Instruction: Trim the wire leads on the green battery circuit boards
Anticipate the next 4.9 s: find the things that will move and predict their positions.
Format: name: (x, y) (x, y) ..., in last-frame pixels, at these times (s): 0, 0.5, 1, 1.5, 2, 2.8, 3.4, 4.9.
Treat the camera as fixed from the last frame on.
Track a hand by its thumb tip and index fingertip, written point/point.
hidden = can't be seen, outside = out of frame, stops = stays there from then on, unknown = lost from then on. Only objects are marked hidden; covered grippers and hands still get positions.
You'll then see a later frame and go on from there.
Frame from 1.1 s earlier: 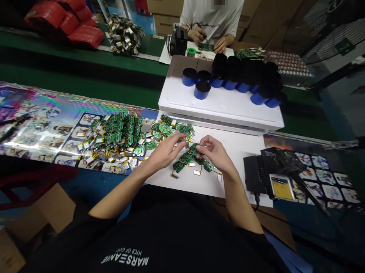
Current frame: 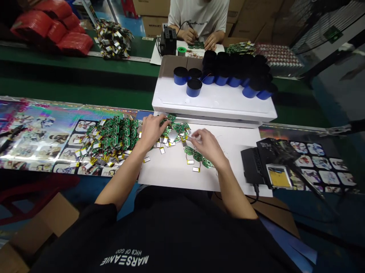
green circuit board strip with batteries: (163, 130) (173, 129) hidden hidden hidden hidden hidden hidden
green circuit board strip with batteries: (197, 157) (199, 157) (193, 148) (164, 125) (163, 130) (163, 130) hidden hidden
bunch of green circuit boards with batteries: (96, 134) (96, 134) (96, 134) (96, 134) (95, 138) (65, 143) (183, 164) (187, 159)
left hand: (170, 121)/(168, 120) (182, 135)/(182, 127) (192, 141)/(183, 150) (167, 124)/(157, 131) (108, 123)/(101, 121) (74, 126)/(65, 126) (178, 143)/(174, 147) (183, 132)/(184, 142)
right hand: (191, 139)/(191, 138) (207, 161)/(207, 159) (203, 141)/(200, 152) (169, 117)/(173, 125) (181, 140)/(180, 139) (166, 155)/(164, 155) (191, 148)/(188, 165) (192, 146)/(185, 157)

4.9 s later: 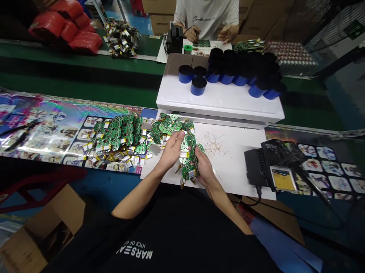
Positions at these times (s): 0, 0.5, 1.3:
bunch of green circuit boards with batteries: (189, 157) (199, 158) (205, 165)
green circuit board strip with wire leads: hidden (168, 151) (180, 134)
left hand: (186, 130)/(186, 140) (165, 127)/(165, 138) (180, 132)/(177, 135)
right hand: (194, 145)/(187, 155) (199, 153)/(204, 162) (190, 134)/(194, 145)

